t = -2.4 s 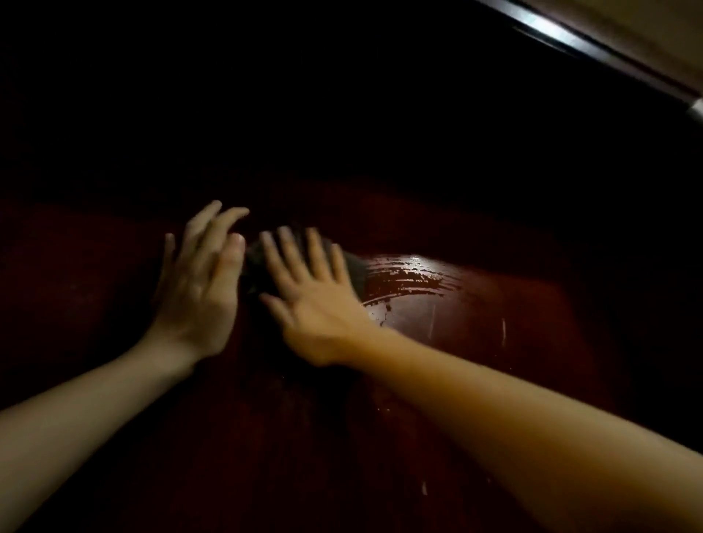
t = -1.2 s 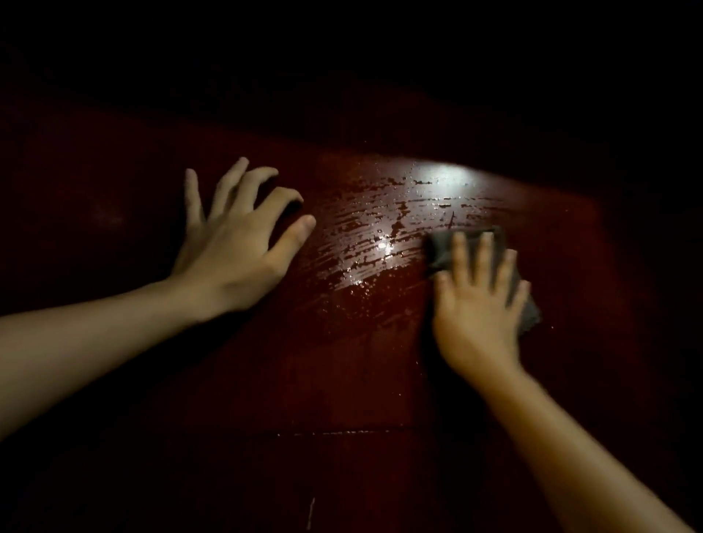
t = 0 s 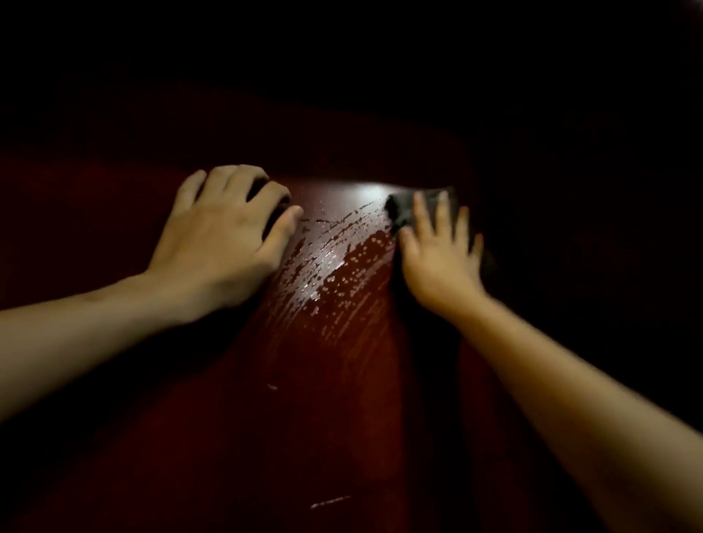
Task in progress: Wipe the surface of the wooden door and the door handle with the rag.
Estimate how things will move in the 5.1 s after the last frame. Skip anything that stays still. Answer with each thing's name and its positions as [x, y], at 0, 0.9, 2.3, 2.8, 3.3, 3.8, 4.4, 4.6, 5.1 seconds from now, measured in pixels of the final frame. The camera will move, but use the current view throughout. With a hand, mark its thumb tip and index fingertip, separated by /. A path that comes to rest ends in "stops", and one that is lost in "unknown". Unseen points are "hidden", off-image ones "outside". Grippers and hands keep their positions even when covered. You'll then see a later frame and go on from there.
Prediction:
grey cleaning rag: [432, 225] [486, 293] [193, 140] [350, 201] [287, 218] [166, 278] outside outside outside
left hand: [293, 207]/[283, 198] [413, 221]/[400, 185] [76, 129]/[89, 107] [54, 157]/[94, 135] outside/[55, 214] outside outside outside outside
right hand: [403, 227]/[417, 194] [466, 309]/[468, 265] [152, 157]/[149, 107] [309, 199]/[328, 165] [250, 230]/[261, 183] [143, 317]/[124, 258] outside outside outside

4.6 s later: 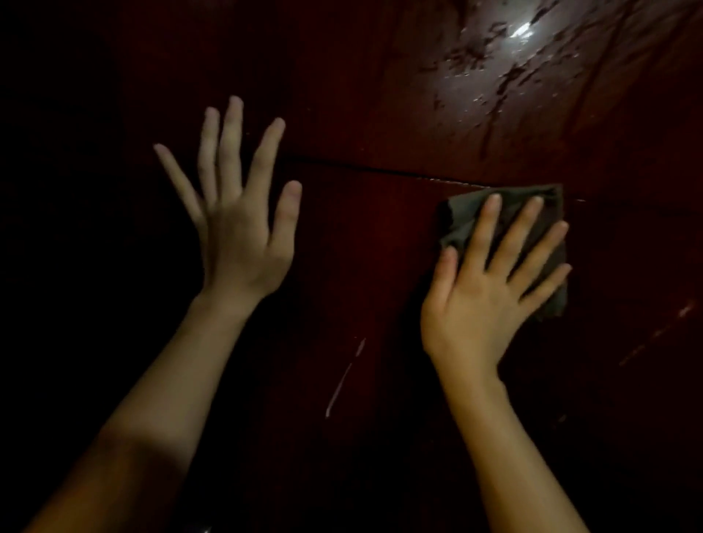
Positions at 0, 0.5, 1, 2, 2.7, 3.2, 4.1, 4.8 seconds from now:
grey cleaning rag: [505, 247] [579, 262] [538, 273] outside outside [561, 461] [472, 412] [340, 315]
left hand: [290, 175]/[273, 119] [299, 218]/[296, 174] [467, 254]/[459, 209] [610, 300]/[582, 244] [606, 313]/[572, 263] [445, 329]/[435, 291] [231, 349]/[236, 309] [165, 376]/[194, 324]
right hand: [450, 250]/[499, 201] [522, 263]/[575, 220] [494, 304]/[516, 250] outside [697, 415]/outside [521, 479]/[539, 428] [427, 412]/[469, 376] [304, 335]/[334, 291]

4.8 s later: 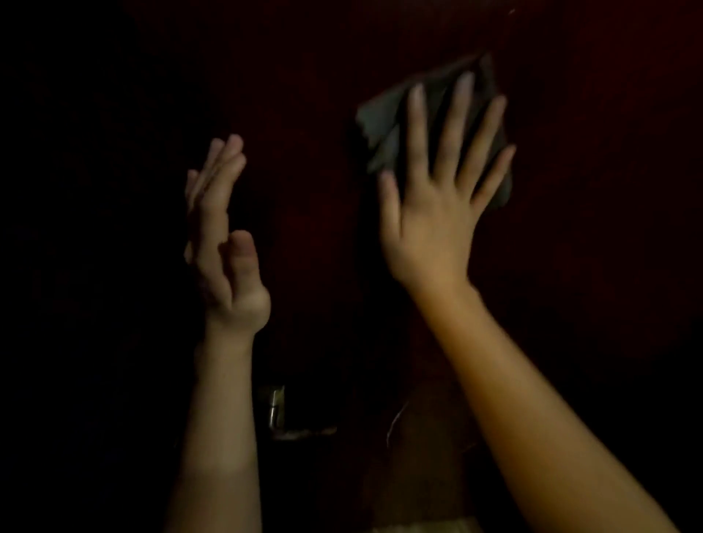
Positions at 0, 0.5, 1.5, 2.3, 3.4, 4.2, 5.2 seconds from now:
grey cleaning rag: [437, 132] [348, 348] outside outside [635, 170] [431, 289] [460, 374]
left hand: [246, 216]/[249, 159] [328, 230]/[295, 178] [672, 300]/[679, 258] outside/[701, 253] [445, 265]/[413, 232] [319, 297]/[297, 259] [360, 362]/[337, 330]
right hand: [387, 166]/[427, 100] [321, 373]/[304, 334] [688, 290]/outside outside [573, 187]/[637, 132] [401, 326]/[398, 273] [446, 396]/[430, 370]

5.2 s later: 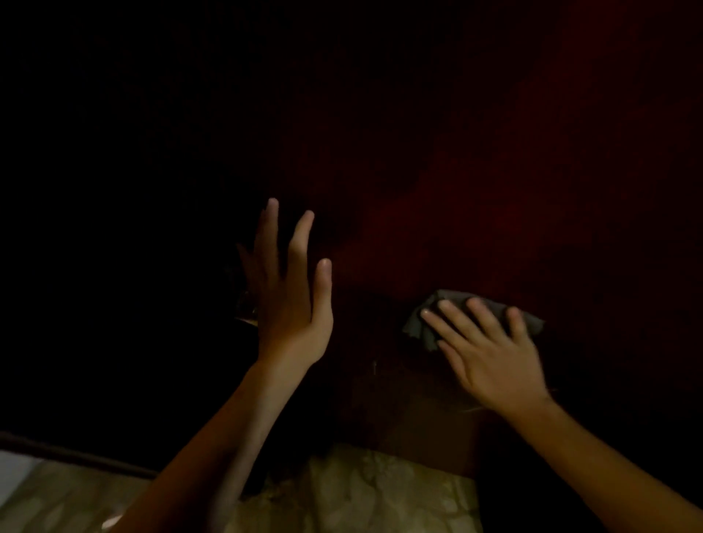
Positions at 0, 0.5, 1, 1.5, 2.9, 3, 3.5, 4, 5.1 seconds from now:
grey cleaning rag: [470, 321] [329, 315] [607, 399] [547, 384] outside outside outside [566, 383] [532, 376]
left hand: [323, 258]/[307, 214] [289, 265]/[273, 223] [427, 311]/[408, 269] [554, 329]/[537, 285] outside outside outside [677, 329]/outside [482, 366]/[486, 333]
right hand: [444, 341]/[432, 305] [311, 345]/[286, 313] [588, 428]/[559, 382] [529, 403]/[521, 369] outside outside outside [516, 394]/[519, 362] [501, 378]/[527, 363]

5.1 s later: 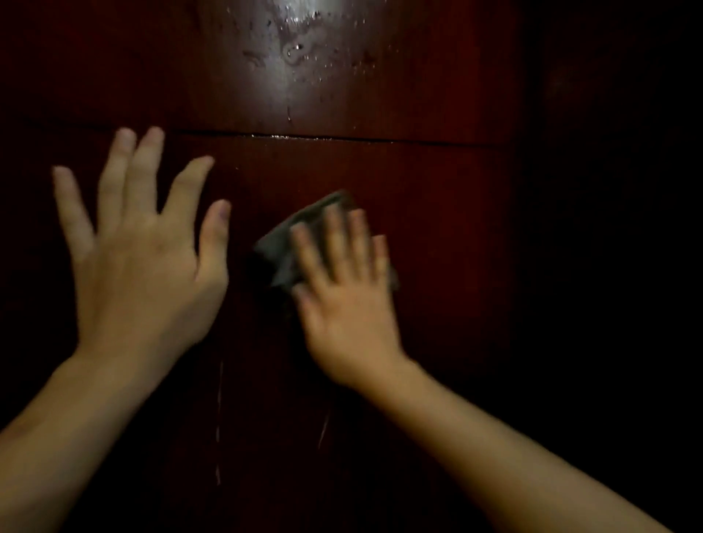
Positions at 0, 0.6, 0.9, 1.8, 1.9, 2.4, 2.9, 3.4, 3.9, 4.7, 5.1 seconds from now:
grey cleaning rag: [321, 251] [425, 223] [133, 192] outside outside outside outside outside outside outside outside
left hand: [214, 207]/[194, 157] [2, 288]/outside outside outside outside outside outside outside outside outside outside
right hand: [299, 291]/[299, 228] [402, 232]/[431, 191] [93, 235]/[89, 154] outside outside outside outside outside outside outside outside

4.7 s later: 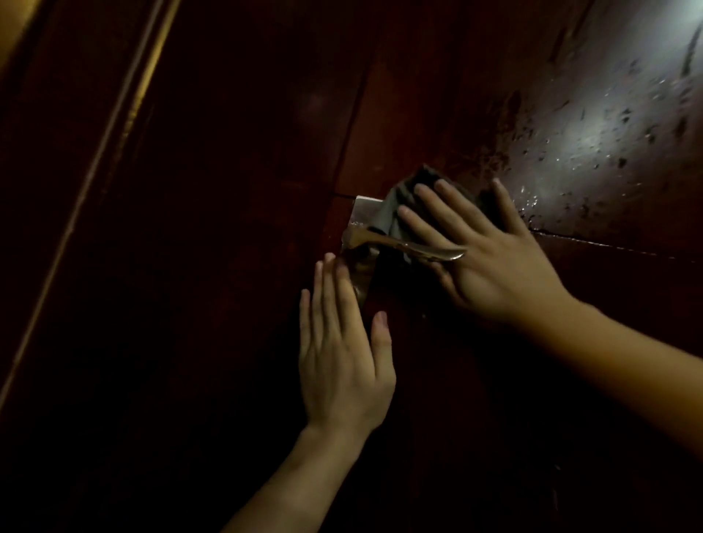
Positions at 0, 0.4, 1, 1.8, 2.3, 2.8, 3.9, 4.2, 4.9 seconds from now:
grey cleaning rag: [423, 217] [378, 217] [351, 249] [437, 171] [431, 191] [425, 207] outside outside outside
left hand: [379, 315]/[341, 264] [383, 318]/[344, 269] [376, 315]/[337, 279] [381, 318]/[345, 270] [381, 318]/[345, 272] [392, 327]/[351, 274] [550, 440]/[539, 378] [625, 406]/[621, 347] [657, 364]/[635, 301]
right hand: [428, 256]/[413, 207] [413, 243]/[370, 215] [384, 260]/[343, 221] [464, 156]/[444, 116] unknown

